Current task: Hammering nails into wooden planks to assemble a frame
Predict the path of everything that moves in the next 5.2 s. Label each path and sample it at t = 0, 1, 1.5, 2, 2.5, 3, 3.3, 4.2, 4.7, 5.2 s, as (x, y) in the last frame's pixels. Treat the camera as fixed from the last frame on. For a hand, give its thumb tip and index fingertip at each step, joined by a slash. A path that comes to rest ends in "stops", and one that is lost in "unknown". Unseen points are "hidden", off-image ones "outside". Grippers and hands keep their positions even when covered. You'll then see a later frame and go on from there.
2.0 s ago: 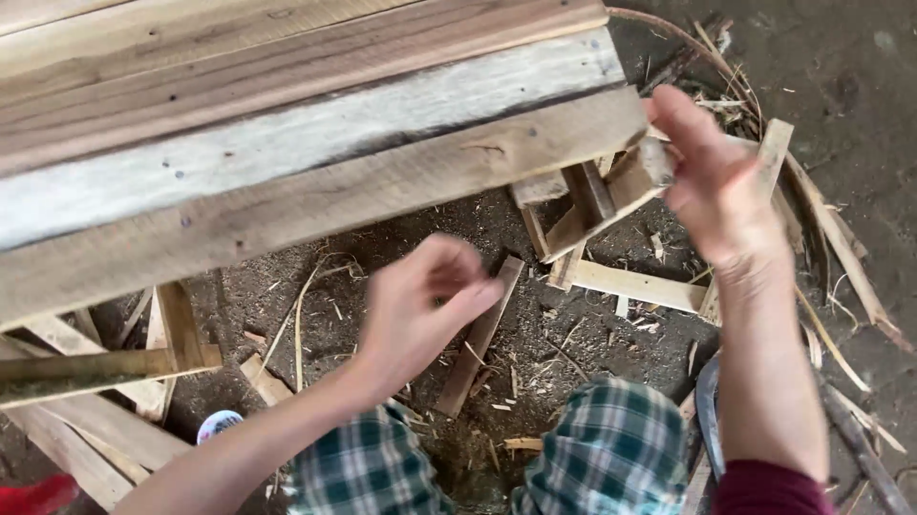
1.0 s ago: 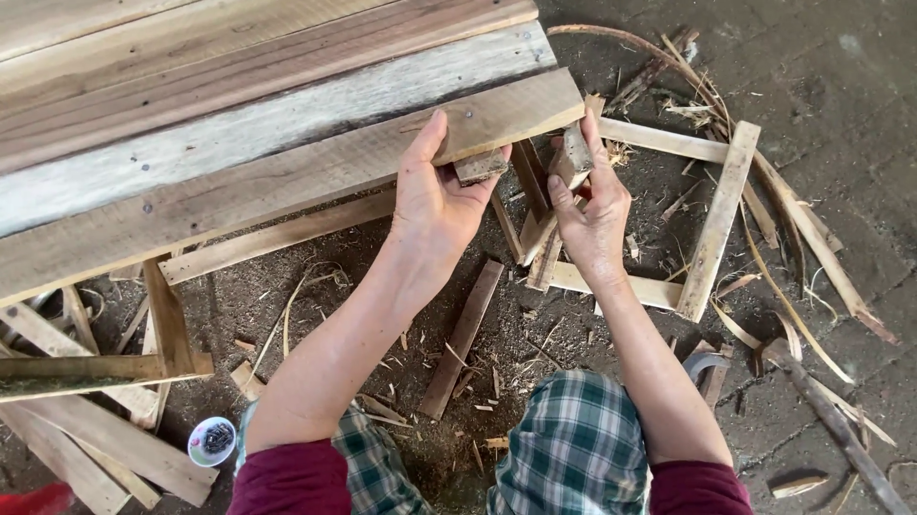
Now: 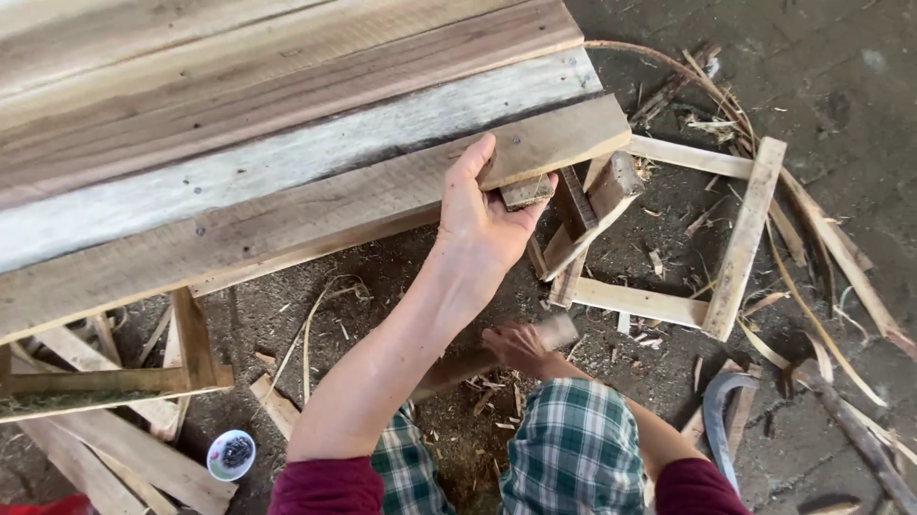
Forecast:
brown wooden plank: (487, 358) (738, 403) (772, 326) (764, 343) (723, 338) (730, 334) (730, 335) (725, 336) (730, 338) (741, 326)
left hand: (484, 130)/(498, 151) (495, 137)/(501, 147) (500, 134)/(497, 144) (495, 127)/(494, 139) (508, 133)/(499, 138) (525, 218)/(531, 175) (523, 163)/(537, 140) (542, 144)/(546, 129) (546, 146)/(546, 132) (548, 144)/(546, 122)
right hand: (482, 349)/(489, 338) (737, 400)/(694, 384) (769, 295)/(748, 227) (738, 296)/(705, 215) (703, 297)/(690, 219) (705, 288)/(687, 216) (703, 286)/(688, 217) (704, 297)/(692, 228) (708, 296)/(696, 224) (723, 287)/(706, 220)

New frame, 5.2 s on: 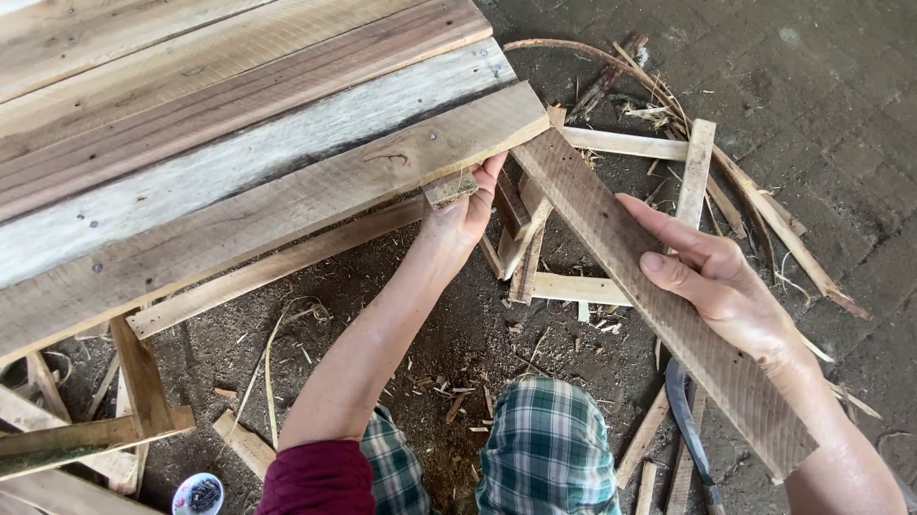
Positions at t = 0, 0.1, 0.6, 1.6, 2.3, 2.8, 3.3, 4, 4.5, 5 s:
brown wooden plank: (662, 300) (651, 295) (636, 311) (645, 303) (638, 313) (643, 308) (633, 309) (625, 317) (625, 316) (653, 313)
left hand: (476, 143)/(473, 121) (478, 144)/(473, 123) (471, 149)/(482, 147) (475, 214)/(508, 169) (499, 196)/(503, 161) (500, 184)/(489, 173) (481, 167)/(501, 154) (498, 167)/(502, 145) (514, 186)/(490, 174) (530, 170)/(541, 119)
right hand: (644, 264)/(624, 202) (637, 272)/(621, 207) (618, 281)/(609, 219) (633, 273)/(619, 211) (620, 278)/(612, 214) (628, 274)/(617, 211) (617, 276)/(609, 215) (608, 280)/(599, 216) (609, 285)/(602, 219) (626, 273)/(614, 208)

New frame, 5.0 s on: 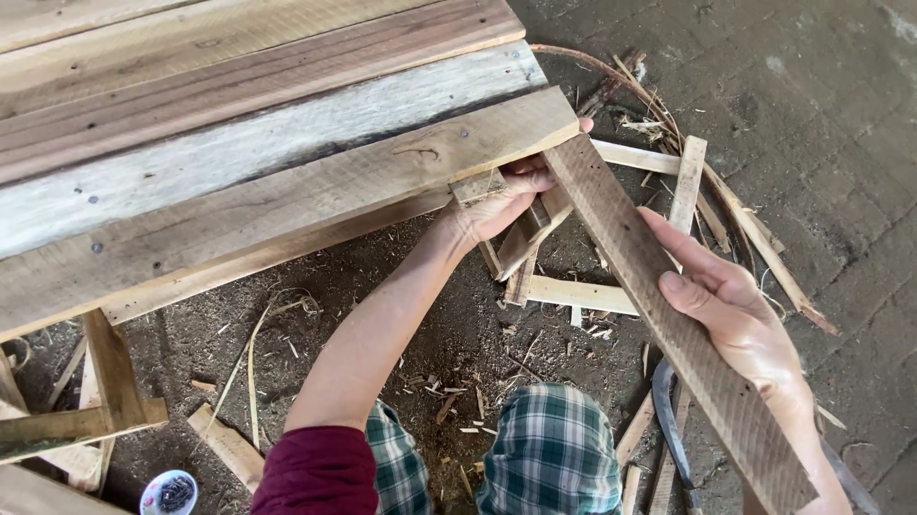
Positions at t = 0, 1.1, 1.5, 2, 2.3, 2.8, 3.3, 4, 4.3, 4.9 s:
brown wooden plank: (681, 322) (656, 329) (662, 328) (642, 335) (649, 336) (641, 333) (642, 331) (665, 330) (669, 320) (655, 324)
left hand: (561, 174)/(576, 123) (498, 155)/(513, 168) (515, 150)/(536, 146) (525, 145)/(579, 146) (521, 143)/(542, 162) (528, 140)/(573, 147) (524, 173)/(555, 160) (540, 164)/(552, 176) (552, 162)/(556, 157) (584, 226)/(559, 192)
right hand: (659, 281)/(642, 216) (653, 293)/(630, 219) (657, 294)/(633, 224) (658, 311)/(626, 239) (658, 308)/(626, 238) (647, 314)/(628, 245) (648, 311)/(628, 247) (656, 303)/(643, 239) (661, 302)/(649, 239) (653, 301)/(639, 239)

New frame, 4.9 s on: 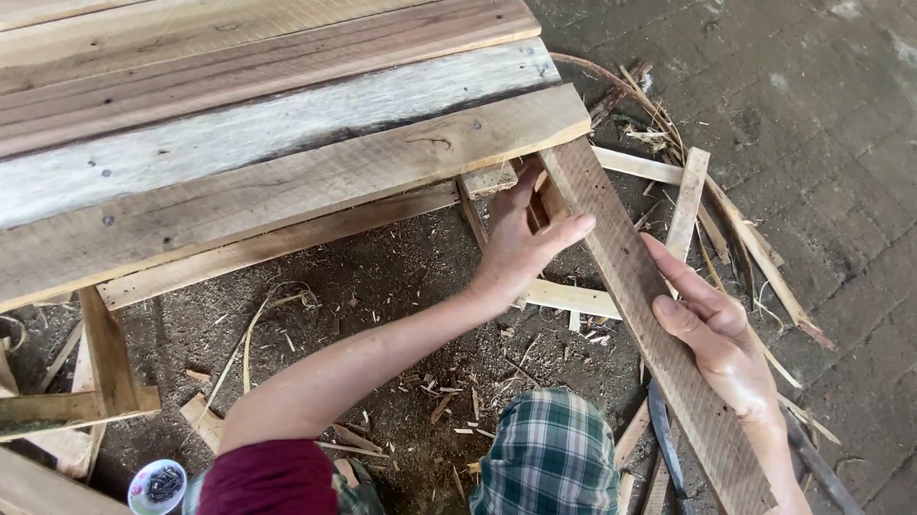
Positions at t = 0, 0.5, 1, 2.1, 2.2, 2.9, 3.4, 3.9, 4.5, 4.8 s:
brown wooden plank: (659, 326) (663, 322) (660, 323) (667, 322) (672, 327) (658, 340) (656, 338) (643, 329) (638, 329) (637, 324)
left hand: (592, 224)/(567, 192) (625, 219)/(555, 158) (618, 192)/(595, 173) (554, 176)/(567, 161) (549, 172)/(566, 157) (536, 178)/(512, 132) (540, 165)/(521, 127) (538, 164)/(521, 124) (534, 156)/(509, 113) (545, 172)/(533, 135)
right hand: (658, 303)/(645, 241) (665, 300)/(649, 244) (664, 300)/(650, 236) (658, 300)/(657, 235) (664, 301)/(659, 236) (656, 304)/(647, 237) (655, 294)/(643, 230) (642, 290)/(633, 230) stops

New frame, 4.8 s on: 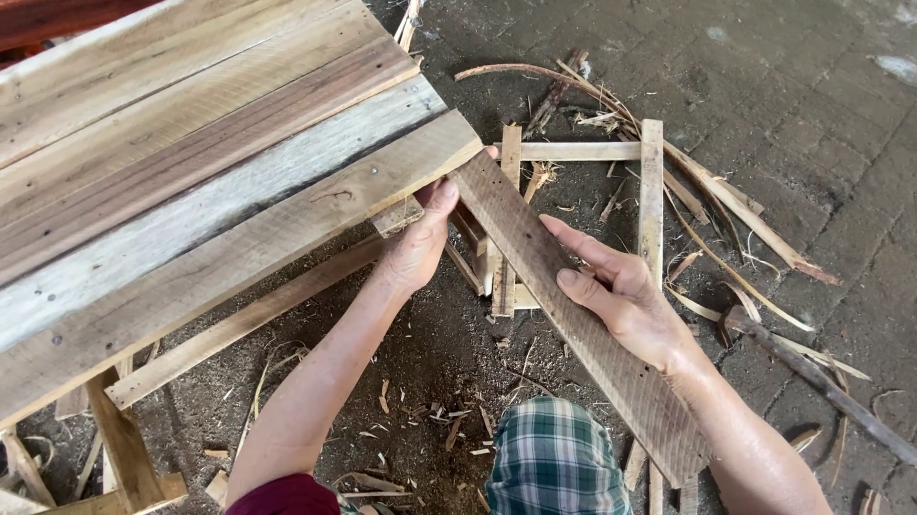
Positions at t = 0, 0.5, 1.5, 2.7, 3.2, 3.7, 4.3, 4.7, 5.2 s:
brown wooden plank: (580, 312) (585, 312) (598, 305) (566, 297) (563, 299) (590, 308) (603, 301) (601, 287) (601, 295)
left hand: (463, 189)/(451, 157) (507, 181)/(496, 167) (502, 169)/(505, 190) (499, 160)/(486, 157) (492, 158)/(485, 158) (502, 159)/(485, 156) (505, 164)/(508, 173) (510, 162)/(521, 168) (398, 180)/(426, 177)
right hand: (560, 275)/(544, 222) (556, 276)/(539, 221) (582, 267)/(559, 216) (718, 480)/(738, 472) (713, 464)/(729, 447) (683, 373)/(672, 363) (528, 216)/(515, 146) (526, 207)/(510, 155) (527, 207)/(512, 154)

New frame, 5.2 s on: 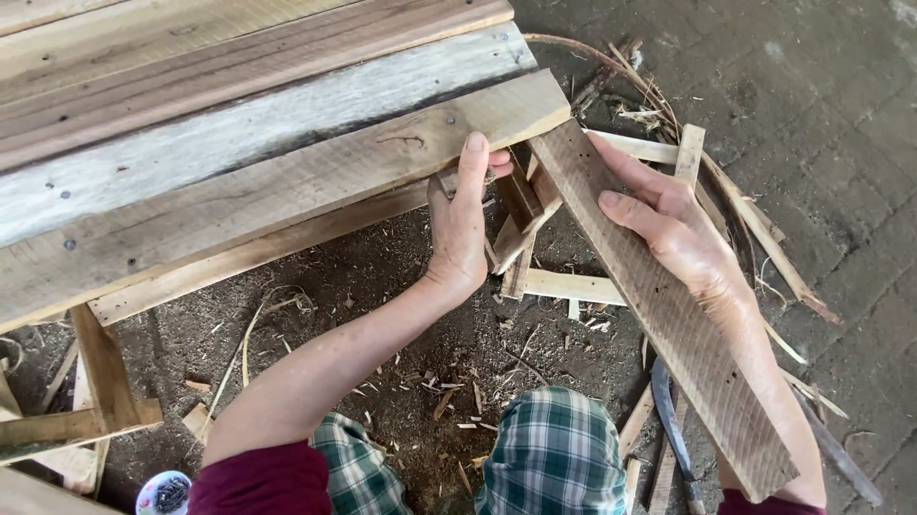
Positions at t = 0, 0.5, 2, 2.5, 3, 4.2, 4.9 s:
brown wooden plank: (663, 308) (660, 310) (652, 278) (656, 270) (659, 261) (662, 269) (673, 282)
left hand: (477, 145)/(495, 147) (483, 140)/(504, 135) (228, 333)/(230, 322) (131, 504)/(130, 501) (185, 488)/(167, 483) (167, 501)/(154, 504) (251, 367)/(248, 357)
right hand: (605, 200)/(593, 139) (596, 203)/(580, 141) (590, 198)/(569, 151) unknown

